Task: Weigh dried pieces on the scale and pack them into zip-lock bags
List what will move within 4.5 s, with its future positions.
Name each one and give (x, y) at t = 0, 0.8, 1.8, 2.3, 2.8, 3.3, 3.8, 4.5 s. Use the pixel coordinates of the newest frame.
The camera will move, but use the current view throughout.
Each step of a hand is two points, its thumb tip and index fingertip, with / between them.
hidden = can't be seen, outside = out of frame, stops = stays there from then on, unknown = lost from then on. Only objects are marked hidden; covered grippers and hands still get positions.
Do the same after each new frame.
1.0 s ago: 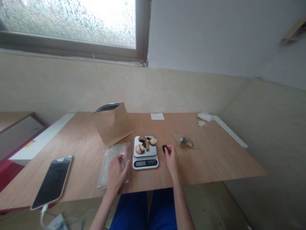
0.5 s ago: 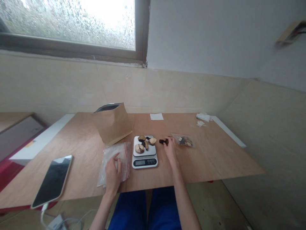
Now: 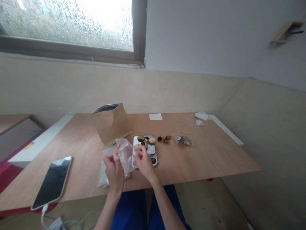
pale dried slice: (151, 140) (151, 140) (135, 152) (124, 161) (124, 160) hidden hidden hidden
pale dried slice: (139, 148) (139, 148) (139, 148) (137, 148) (138, 144) (127, 150) (127, 155) (126, 156)
dark-edged dried slice: (145, 144) (145, 144) (145, 144) hidden hidden hidden (143, 145) (129, 148)
left hand: (115, 154)/(115, 158) (118, 146)/(118, 150) (123, 144)/(125, 148) (118, 145)/(119, 151) (118, 145)/(119, 148) (119, 146)/(122, 145) (117, 146)/(119, 145) (119, 145)/(122, 143)
right hand: (135, 154)/(134, 151) (151, 143)/(150, 139) (130, 161)/(128, 165) (138, 151)/(137, 146) (139, 147)/(139, 145) (126, 150)/(127, 151) (143, 146)/(143, 142) (126, 148)/(125, 146)

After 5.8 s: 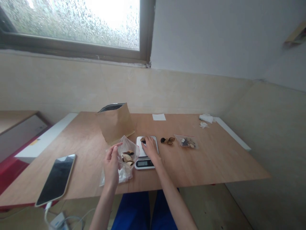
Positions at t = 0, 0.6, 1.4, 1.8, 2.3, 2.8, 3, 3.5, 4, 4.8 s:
clear zip-lock bag: (126, 155) (130, 155) (130, 152) (134, 149) (143, 155) (147, 157) (147, 158) (147, 157) (147, 159) (146, 159)
brown and black dried slice: (143, 141) (132, 149) (132, 152) (132, 155) (133, 159) (137, 163) (137, 162) (137, 161) (138, 162) (135, 163)
left hand: (117, 146)/(121, 144) (123, 147)/(126, 144) (119, 149)/(122, 146) (123, 147)/(127, 143) (127, 147)/(130, 147) (131, 147)/(132, 145) (130, 148)/(131, 147) (130, 149)/(132, 149) (135, 150)/(137, 149) (131, 150)/(133, 153)
right hand: (144, 142)/(141, 140) (133, 147)/(131, 144) (142, 148)/(140, 140) (144, 147)/(141, 142) (163, 143)/(155, 145) (168, 144)/(161, 144) (168, 144)/(161, 146) (168, 146)/(162, 149) (166, 147)/(160, 147) (165, 147)/(157, 150)

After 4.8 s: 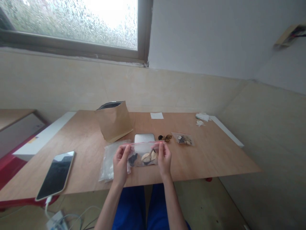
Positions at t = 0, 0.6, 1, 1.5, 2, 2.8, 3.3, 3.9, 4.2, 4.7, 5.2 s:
left hand: (130, 146)/(131, 148) (134, 147)/(135, 148) (132, 146)/(133, 147) (134, 147)/(134, 148) (134, 148)/(134, 149) (137, 151)/(137, 153) (137, 152)/(138, 152) (142, 153)/(141, 154) stops
right hand: (162, 143)/(155, 146) (157, 143)/(154, 146) (157, 144)/(153, 147) (151, 145)/(149, 145) (152, 146)/(151, 148) (147, 149)/(147, 151) (146, 151)/(144, 152) (145, 152)/(145, 154) (145, 150)/(145, 152) (145, 150)/(145, 152) (143, 151)/(143, 151)

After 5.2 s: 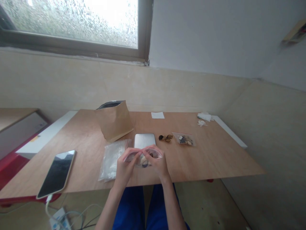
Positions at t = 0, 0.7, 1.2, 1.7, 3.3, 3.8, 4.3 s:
brown kraft paper pouch: (115, 121) (115, 121) (115, 121) (115, 121) (122, 132) (123, 134) (124, 135)
clear zip-lock bag: (143, 158) (142, 158) (143, 159) (190, 151) stops
brown and black dried slice: hidden (134, 163) (135, 169) (183, 157) stops
left hand: (140, 153)/(142, 153) (136, 149)/(139, 154) (125, 145)/(143, 153) (113, 139)/(119, 141) (112, 137)/(113, 132) (121, 147)/(120, 142) (123, 148)/(122, 142)
right hand: (143, 152)/(143, 151) (146, 149)/(144, 154) (161, 143)/(155, 151) (198, 140)/(197, 145) (140, 143)/(137, 141) unknown

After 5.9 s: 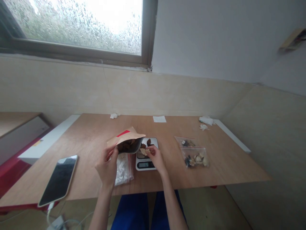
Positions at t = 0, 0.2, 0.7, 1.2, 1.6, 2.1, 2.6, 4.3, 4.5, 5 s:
black dried piece: hidden hidden hidden hidden hidden hidden hidden hidden (139, 148) (158, 141)
left hand: (117, 148)/(116, 147) (116, 149)/(115, 147) (120, 152)/(119, 148) (124, 152)/(123, 147) (125, 151)/(124, 146) (122, 148)/(121, 145) (122, 149)/(121, 146) (124, 150)/(123, 146) (124, 150)/(123, 146) (120, 147)/(119, 145)

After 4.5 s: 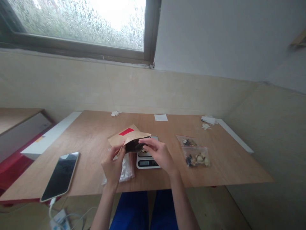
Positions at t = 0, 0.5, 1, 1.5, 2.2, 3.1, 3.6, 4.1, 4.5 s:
brown kraft paper pouch: (129, 137) (128, 136) (128, 133) (120, 122) stops
clear zip-lock bag: (125, 166) (125, 166) (125, 166) (125, 166) (121, 161) (136, 147) (141, 149) (131, 151) (133, 151)
black dried piece: (140, 146) (160, 140) (153, 141) stops
left hand: (125, 148)/(124, 144) (121, 144)/(119, 143) (117, 132)/(116, 133) (104, 130)/(98, 125) (131, 157)/(128, 155) (140, 155)/(142, 143) (127, 145)/(126, 139) (122, 141)/(124, 143) (124, 142)/(125, 145)
right hand: (145, 146)/(139, 141) (162, 138)/(163, 136) (156, 138)/(155, 139) (165, 145)/(161, 145) (162, 148)/(157, 149) (142, 150)/(139, 148) (154, 143)/(152, 146) (155, 155)/(158, 146) (158, 153)/(157, 149)

